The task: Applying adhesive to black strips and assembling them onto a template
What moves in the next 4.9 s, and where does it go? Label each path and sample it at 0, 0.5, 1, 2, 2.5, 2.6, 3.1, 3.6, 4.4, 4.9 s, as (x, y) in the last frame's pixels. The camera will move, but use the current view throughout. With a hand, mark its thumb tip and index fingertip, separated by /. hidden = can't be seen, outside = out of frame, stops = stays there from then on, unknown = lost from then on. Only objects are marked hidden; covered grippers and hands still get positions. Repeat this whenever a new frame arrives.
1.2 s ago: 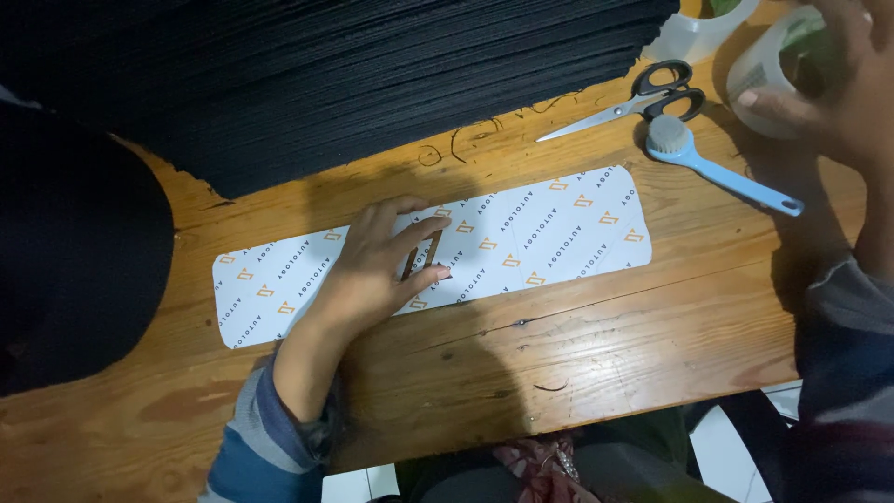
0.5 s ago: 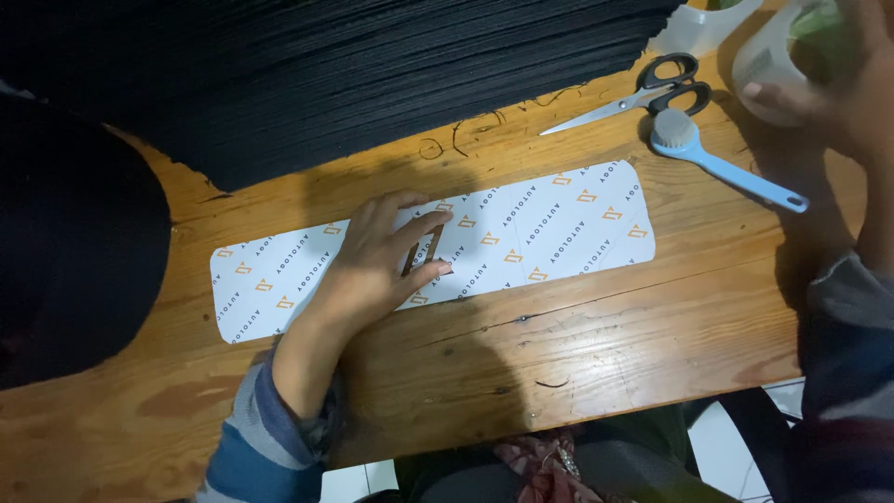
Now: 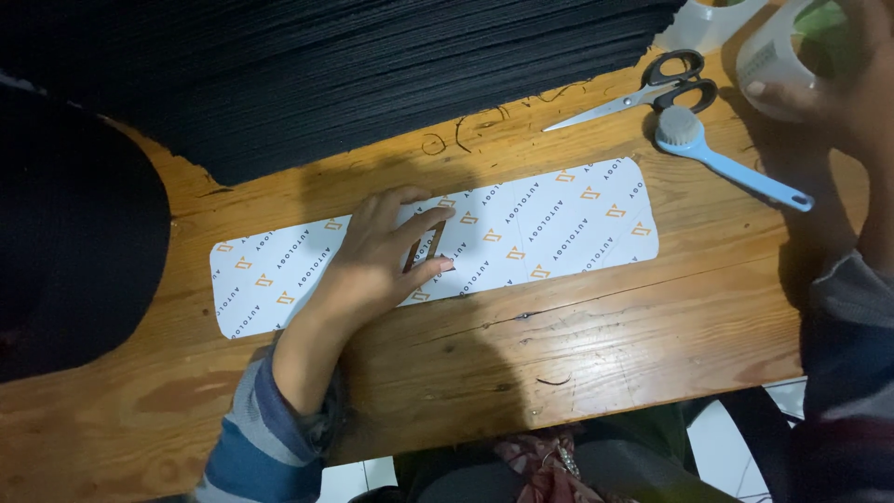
large clear tape roll: (793, 57) (796, 57) (807, 42) (818, 36) (791, 55) stops
large roll of black material: (73, 232) (73, 232) (73, 232) (73, 232) (73, 232) (73, 232) (73, 232) (7, 235) (45, 234) (46, 247)
left hand: (448, 264)/(448, 212) (449, 259)/(449, 213) (448, 265)/(447, 214) (449, 268)/(451, 218) (461, 270)/(460, 222) (455, 264)/(454, 220) (151, 205)/(111, 172) (93, 306)/outside (157, 283)/(132, 251) (128, 268)/(119, 262)
right hand: (757, 81)/outside (760, 81)/outside (781, 58)/(803, 24) (780, 49)/(809, 8) (604, 200)/(618, 177) (533, 265)/(505, 210) (532, 266)/(503, 217) stops

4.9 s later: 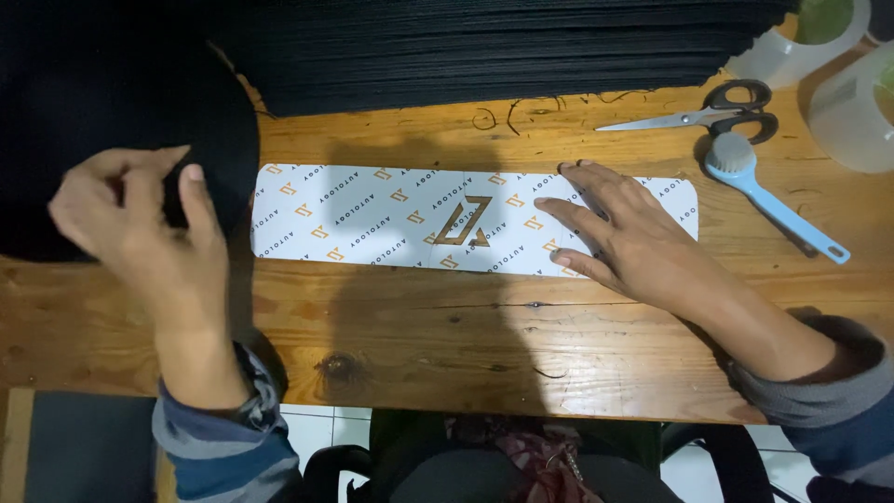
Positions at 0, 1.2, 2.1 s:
large roll of black material: (120, 123) (137, 74) (137, 74)
long black strip: hidden (371, 125) (493, 131)
left hand: (189, 161)/(179, 156) (576, 190)/(559, 189) (412, 103)/(371, 111)
right hand: (559, 258)/(542, 204) (561, 266)/(576, 217) (623, 167)/(636, 174)

